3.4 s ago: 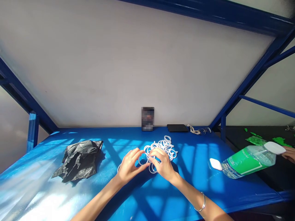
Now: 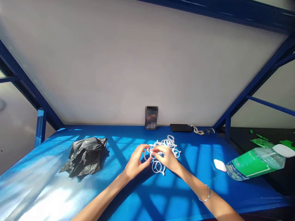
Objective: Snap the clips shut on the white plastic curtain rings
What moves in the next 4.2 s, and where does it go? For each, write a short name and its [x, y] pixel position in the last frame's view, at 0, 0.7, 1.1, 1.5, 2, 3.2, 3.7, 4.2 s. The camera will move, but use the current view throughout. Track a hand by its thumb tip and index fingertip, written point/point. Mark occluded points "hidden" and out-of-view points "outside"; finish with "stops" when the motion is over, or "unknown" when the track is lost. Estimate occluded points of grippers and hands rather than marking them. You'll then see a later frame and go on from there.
pile of white curtain rings: [165, 152] [165, 152] [165, 152] [165, 152] [165, 152] [139, 156] [125, 163] [123, 161]
left hand: [150, 155]/[150, 149] [150, 152]/[149, 154] [153, 160]/[150, 151] [153, 162]/[151, 151] [153, 163]/[151, 152] [157, 174]/[163, 158] [146, 160]/[156, 151] [148, 158]/[150, 152]
right hand: [151, 154]/[149, 154] [153, 155]/[148, 152] [156, 153]/[150, 151] [154, 153]/[150, 154] [155, 152]/[152, 157] [150, 151]/[148, 146] unknown

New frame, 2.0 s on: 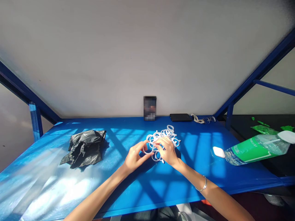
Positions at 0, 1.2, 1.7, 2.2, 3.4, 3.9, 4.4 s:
pile of white curtain rings: [164, 142] [138, 147] [124, 153] stops
white plastic curtain ring: hidden hidden hidden [156, 145] [153, 156] [162, 143] [171, 139]
left hand: [152, 153]/[151, 142] [157, 162]/[162, 148] [145, 150]/[156, 141] [148, 148]/[149, 142] [154, 151]/[149, 160] [148, 147]/[152, 146] [144, 148]/[148, 144]
right hand: [154, 143]/[151, 146] [149, 141]/[147, 136] unknown

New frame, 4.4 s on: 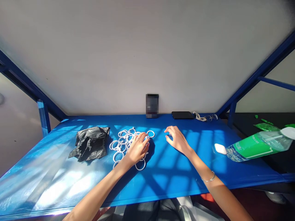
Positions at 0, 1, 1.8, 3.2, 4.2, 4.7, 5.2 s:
white plastic curtain ring: [151, 134] [156, 150] hidden [175, 134] stops
white plastic curtain ring: hidden [144, 139] [144, 139] [155, 148] [171, 131] [173, 135] [171, 137]
left hand: [147, 144]/[151, 140] [157, 147]/[152, 157] [146, 141]/[149, 140] [156, 148]/[153, 151] [150, 144]/[153, 142] [148, 147]/[149, 147] [150, 147]/[151, 147]
right hand: [166, 136]/[165, 135] [155, 148]/[158, 153] unknown

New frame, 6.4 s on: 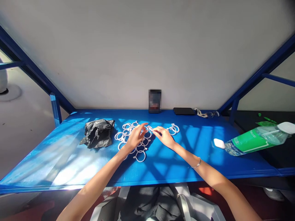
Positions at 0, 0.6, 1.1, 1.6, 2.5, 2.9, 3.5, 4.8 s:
white plastic curtain ring: [152, 130] [155, 130] [157, 134] [157, 134] [174, 126] [174, 125] [175, 128] hidden
white plastic curtain ring: hidden hidden [135, 125] [135, 125] [134, 124] [147, 123] [156, 136] [173, 122]
left hand: [146, 129]/[148, 125] [155, 126]/[155, 129] [160, 134]/[155, 136] unknown
right hand: [153, 131]/[151, 133] [156, 130]/[155, 134] [157, 130]/[159, 137] [158, 131]/[165, 137] [172, 125]/[174, 129] [168, 122]/[169, 125] [156, 136]/[158, 137] [172, 123]/[172, 126]

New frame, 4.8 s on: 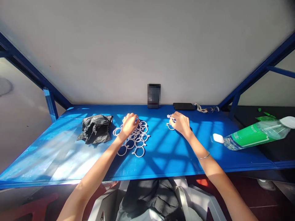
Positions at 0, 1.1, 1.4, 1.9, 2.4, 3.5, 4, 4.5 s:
white plastic curtain ring: [136, 120] [156, 129] [157, 132] [157, 131] [171, 118] stops
white plastic curtain ring: [143, 125] [143, 125] [143, 125] [143, 125] [143, 124] [155, 130] stops
left hand: [138, 119]/[139, 120] [158, 129]/[155, 131] [159, 129]/[154, 135] [156, 128]/[150, 134] [148, 122]/[147, 123] [158, 127]/[154, 130] [157, 128]/[149, 133] [157, 129]/[148, 134]
right hand: [172, 118]/[172, 121] [156, 131]/[156, 131] [155, 129]/[159, 133] [160, 126]/[166, 133] [169, 116]/[169, 121] [154, 129]/[156, 133] [158, 130]/[160, 134] [159, 131]/[162, 135]

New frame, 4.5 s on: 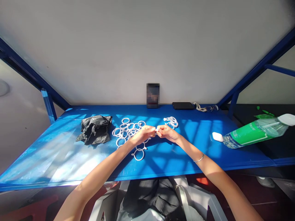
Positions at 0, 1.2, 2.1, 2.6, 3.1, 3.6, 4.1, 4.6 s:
white plastic curtain ring: [156, 130] [170, 120] [171, 119] [171, 119] hidden hidden hidden hidden
white plastic curtain ring: [142, 124] [141, 124] [156, 130] [156, 131] [163, 122] [171, 119] stops
white plastic curtain ring: hidden hidden hidden [137, 126] [138, 126] [138, 125] [144, 125] [153, 131]
left hand: [156, 128]/[147, 134] [142, 125]/[141, 126] [157, 126]/[154, 133] [156, 128]/[149, 134] [152, 122]/[153, 123] [141, 124]/[139, 124] [149, 125]/[148, 126] [157, 127]/[155, 129]
right hand: [158, 130]/[161, 134] [170, 121]/[172, 124] [155, 128]/[157, 130] [158, 130]/[160, 133] [161, 120]/[163, 125] [169, 119]/[172, 122] [168, 117]/[170, 121] [154, 129]/[156, 130]

